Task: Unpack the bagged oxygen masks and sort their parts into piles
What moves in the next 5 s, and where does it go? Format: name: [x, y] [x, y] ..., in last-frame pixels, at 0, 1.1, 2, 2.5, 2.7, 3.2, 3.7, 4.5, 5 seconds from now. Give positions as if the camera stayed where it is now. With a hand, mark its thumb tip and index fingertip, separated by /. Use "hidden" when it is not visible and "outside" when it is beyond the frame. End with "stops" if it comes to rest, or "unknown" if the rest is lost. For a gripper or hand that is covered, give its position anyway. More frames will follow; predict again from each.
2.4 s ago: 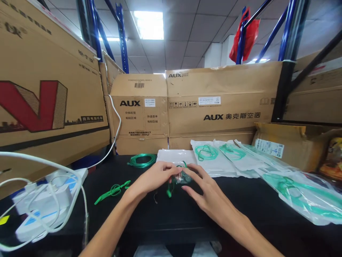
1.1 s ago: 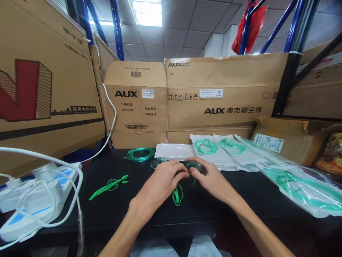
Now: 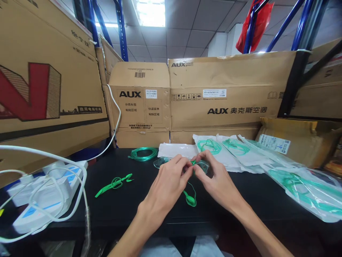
clear green oxygen mask: [202, 167] [216, 161] [196, 159] [196, 161] [196, 163] [195, 169] [199, 164] [198, 170] [198, 170]
green elastic strap: [190, 197] hidden [129, 178] stops
metal nose clip: hidden hidden [190, 156] [189, 159] [192, 164] [191, 167] [194, 158] [194, 163] [189, 169]
right hand: [196, 166]/[197, 164] [202, 158]/[208, 156] [196, 163]/[192, 155] [195, 162]/[189, 152] [197, 162]/[193, 151] [194, 165]/[188, 154] [197, 159]/[193, 151] [197, 163]/[188, 158] [197, 173]/[194, 164]

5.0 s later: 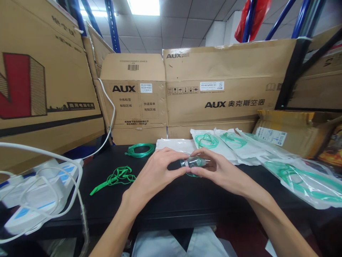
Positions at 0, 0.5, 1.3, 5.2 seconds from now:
clear green oxygen mask: [194, 165] [196, 162] [183, 158] [169, 158]
metal nose clip: [186, 163] [185, 162] [155, 187] [155, 187]
left hand: [191, 171]/[191, 159] [189, 170]/[188, 159] [158, 176]/[158, 168] [242, 217]/[234, 228]
right hand: [193, 168]/[191, 159] [195, 164]/[191, 157] [184, 158]/[184, 153] [306, 157]/[298, 160]

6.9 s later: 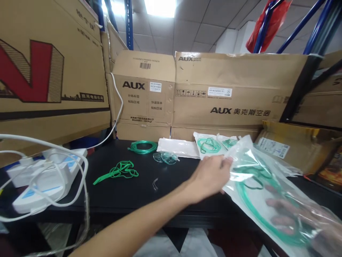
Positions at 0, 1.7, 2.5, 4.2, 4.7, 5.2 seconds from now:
clear and white packaging bag: [267, 194] hidden [177, 146] stops
coiled green tubing: [273, 207] [223, 193] [218, 197] [224, 191] [209, 170] [193, 148]
clear green oxygen mask: [251, 171] [194, 174] [194, 179] [199, 178] [197, 180] [191, 182]
green elastic strap: [253, 178] [198, 184] [197, 189] [198, 179] [194, 179] [190, 178]
metal nose clip: hidden [188, 172] [189, 179] hidden hidden hidden

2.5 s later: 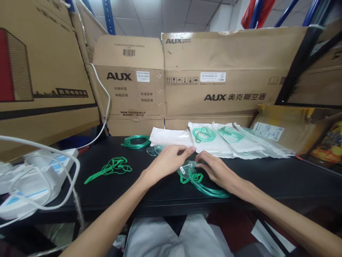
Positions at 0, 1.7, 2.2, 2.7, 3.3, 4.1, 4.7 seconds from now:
coiled green tubing: [212, 184] [217, 179] [201, 159] [184, 138] [135, 139] stops
clear green oxygen mask: [188, 170] [191, 168] [189, 170] [185, 173] [183, 172] [182, 163] [195, 152]
green elastic strap: [191, 178] [191, 170] [187, 169] [183, 169] [182, 170] [181, 157] [182, 153]
left hand: [197, 149]/[196, 157] [197, 168]/[196, 169] [199, 166]/[201, 170] [190, 169]/[191, 165] [193, 180]/[190, 160] [175, 165]/[176, 171] [174, 144]/[173, 153]

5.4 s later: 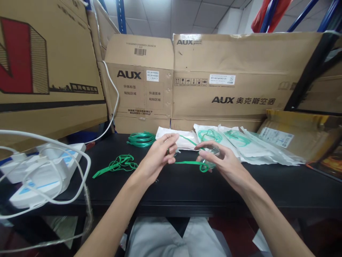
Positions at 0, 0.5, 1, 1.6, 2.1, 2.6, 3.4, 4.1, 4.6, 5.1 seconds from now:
clear green oxygen mask: [207, 156] [212, 158] [207, 159] [215, 155] [208, 157] [208, 165] [204, 164] [208, 161] [201, 162] [219, 153]
green elastic strap: [191, 158] [197, 166] [196, 160] [197, 154] [190, 155] [184, 150] [188, 167] [184, 161] [180, 158] [147, 145]
left hand: [180, 134]/[179, 138] [205, 170]/[194, 182] [188, 134]/[186, 152] [192, 140]/[180, 158] [203, 165]/[192, 158] [180, 144]/[174, 155] [195, 158]/[192, 167] [177, 155]/[169, 164] [189, 158]/[187, 164] [158, 142]/[150, 150]
right hand: [201, 152]/[198, 148] [205, 158]/[201, 154] [199, 161]/[195, 148] [207, 151]/[204, 146] [200, 157]/[196, 151] [201, 167]/[194, 155] [196, 168]/[193, 161] [202, 158]/[199, 154] [195, 165]/[192, 160] [213, 146]/[212, 143]

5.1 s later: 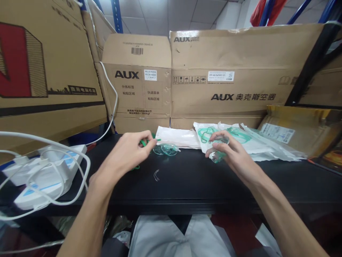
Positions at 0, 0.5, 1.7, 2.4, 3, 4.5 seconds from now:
clear green oxygen mask: [218, 151] [218, 152] [197, 153] [197, 156] [196, 155] [200, 159]
green elastic strap: [145, 144] [116, 169] [108, 169] stops
left hand: [157, 141]/[149, 149] [134, 148]/[128, 153] [195, 149]/[197, 162] [195, 151]/[191, 147] [197, 150]/[197, 154] [195, 162]/[197, 149]
right hand: [212, 143]/[211, 141] [213, 144]/[210, 143] [199, 153]/[194, 140] [196, 150]/[191, 141] [196, 149]/[190, 139] [197, 163]/[192, 154]

